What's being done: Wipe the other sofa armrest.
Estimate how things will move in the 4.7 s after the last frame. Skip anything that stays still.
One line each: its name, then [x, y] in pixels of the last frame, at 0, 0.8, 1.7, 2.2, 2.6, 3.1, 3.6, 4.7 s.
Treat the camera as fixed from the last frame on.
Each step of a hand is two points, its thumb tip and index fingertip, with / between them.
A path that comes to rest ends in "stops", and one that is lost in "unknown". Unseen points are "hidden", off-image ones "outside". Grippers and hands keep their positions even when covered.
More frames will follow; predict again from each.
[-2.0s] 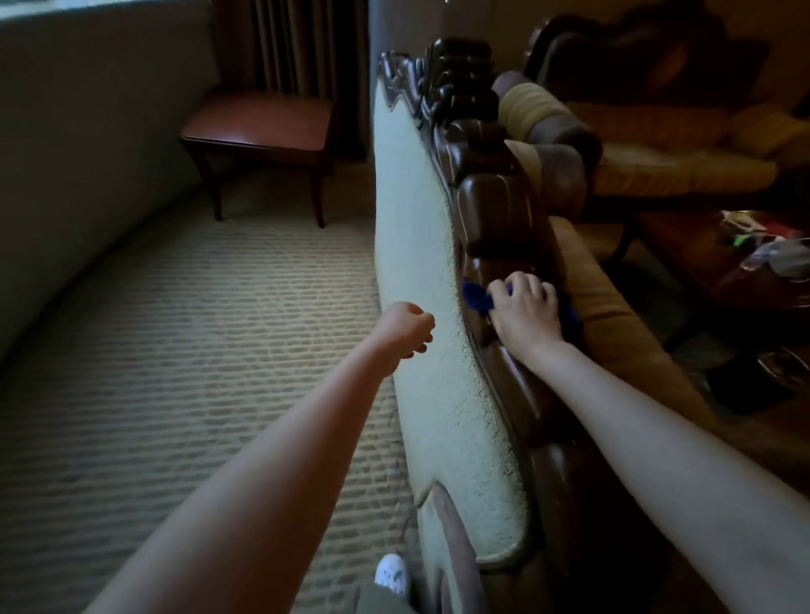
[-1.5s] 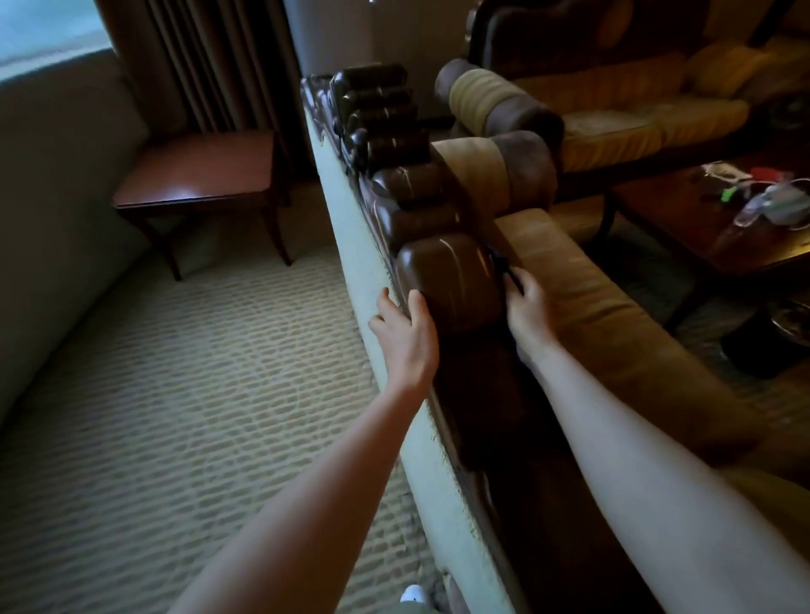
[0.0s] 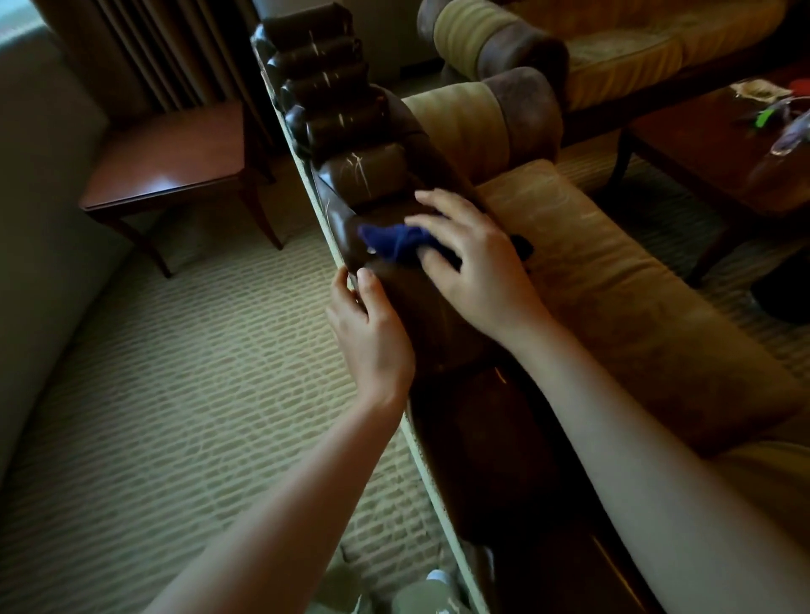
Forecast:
blue cleaning cloth: [411, 243] [436, 245] [434, 297] [440, 300] [367, 307] [341, 255] [360, 365] [393, 355]
left hand: [363, 270]/[350, 261] [244, 289]/[261, 282] [246, 300]/[270, 287] [226, 297]/[258, 282] [356, 322]/[384, 387] [312, 265]/[303, 245] [374, 407]/[383, 409] [295, 347]/[306, 327]
right hand: [423, 248]/[409, 218] [355, 321]/[348, 290] [369, 381]/[383, 388] [368, 355]/[382, 361] [324, 272]/[329, 252] [359, 317]/[340, 288] [371, 422]/[382, 406] [426, 296]/[416, 274]

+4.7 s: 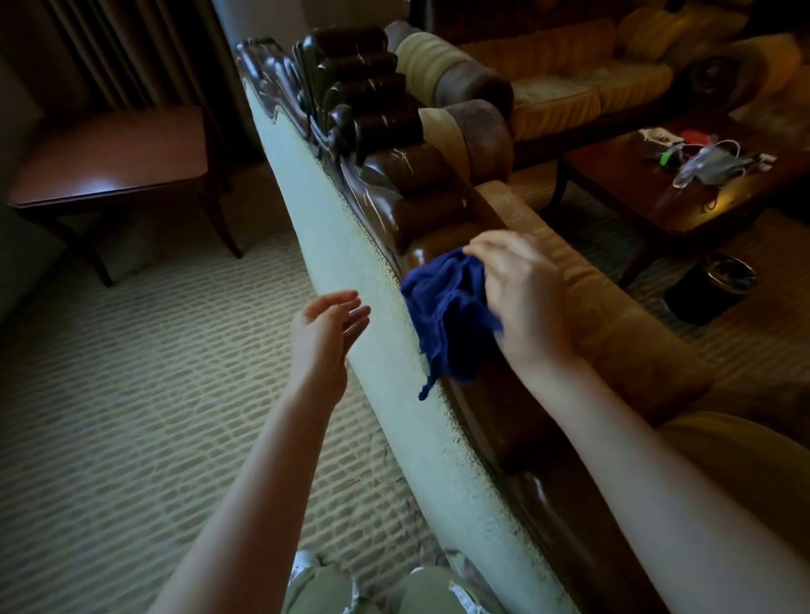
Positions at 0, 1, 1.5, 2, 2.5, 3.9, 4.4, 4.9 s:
blue cleaning cloth: [452, 311] [417, 241] [364, 160] [366, 174] [414, 214] [447, 204] [453, 172] [459, 137]
left hand: [345, 317]/[358, 297] [320, 236]/[336, 227] [274, 222]/[282, 209] [267, 210]/[279, 200] [308, 216]/[324, 212] [354, 144]/[359, 154] unknown
right hand: [488, 258]/[469, 245] [411, 239]/[448, 187] [350, 224]/[356, 218] [351, 225]/[369, 230] [392, 242]/[394, 200] [454, 160]/[449, 169] unknown

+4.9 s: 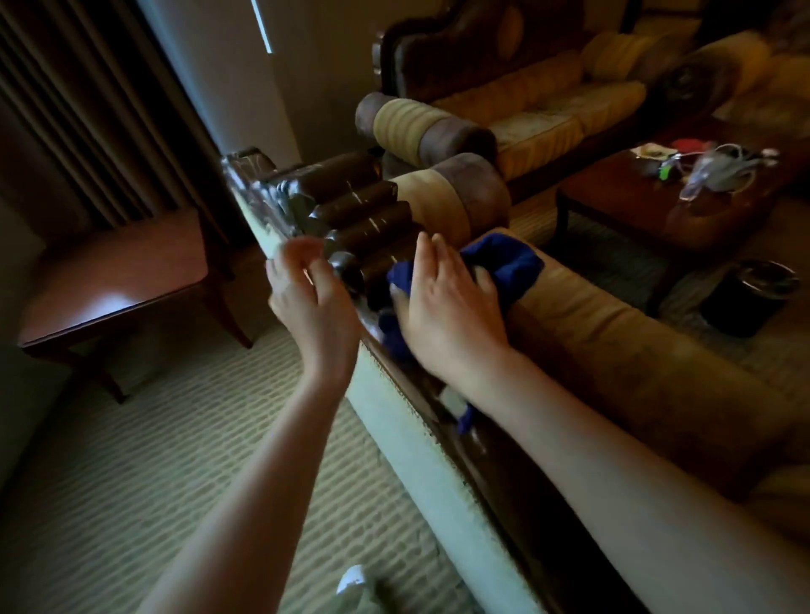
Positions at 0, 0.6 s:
blue cleaning cloth: [487, 268] [451, 287]
left hand: [305, 249]/[314, 242] [414, 196]/[416, 206]
right hand: [396, 280]/[427, 225] [374, 289]/[416, 254]

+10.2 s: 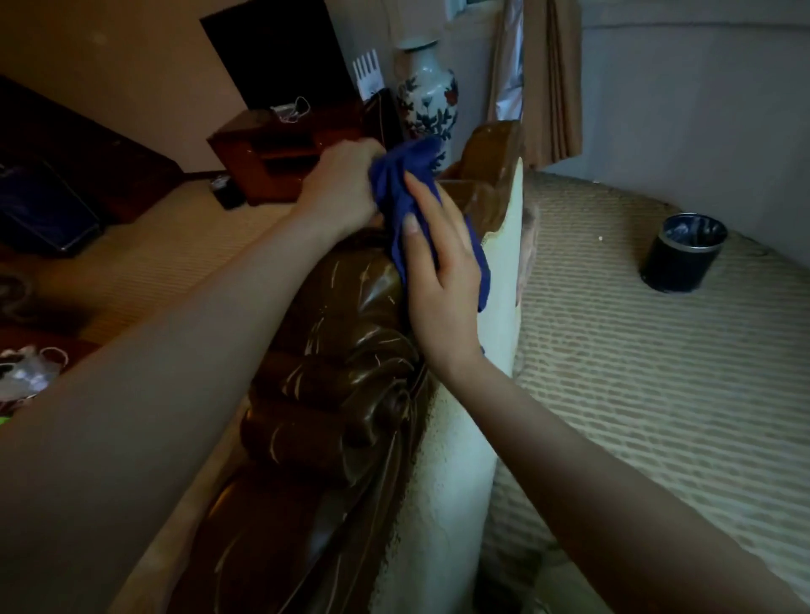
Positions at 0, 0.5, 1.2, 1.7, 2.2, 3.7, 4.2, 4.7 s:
blue cleaning cloth: hidden [420, 214] [367, 316] [350, 349] [359, 388] [334, 384] [436, 347] [426, 395]

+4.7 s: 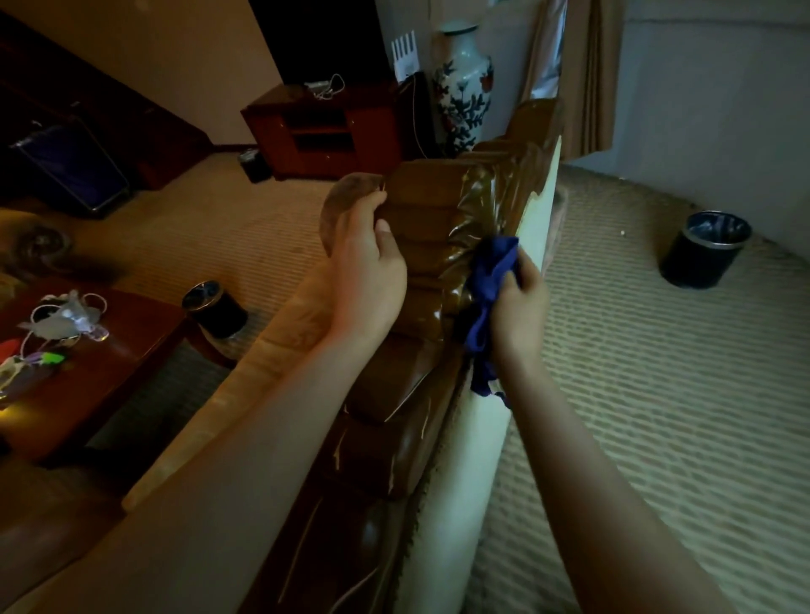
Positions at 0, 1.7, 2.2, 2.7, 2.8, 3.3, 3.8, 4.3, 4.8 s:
blue cleaning cloth: [487, 297] hidden [376, 261] [400, 216] [401, 169] [387, 204] [364, 218] [428, 189] [338, 248]

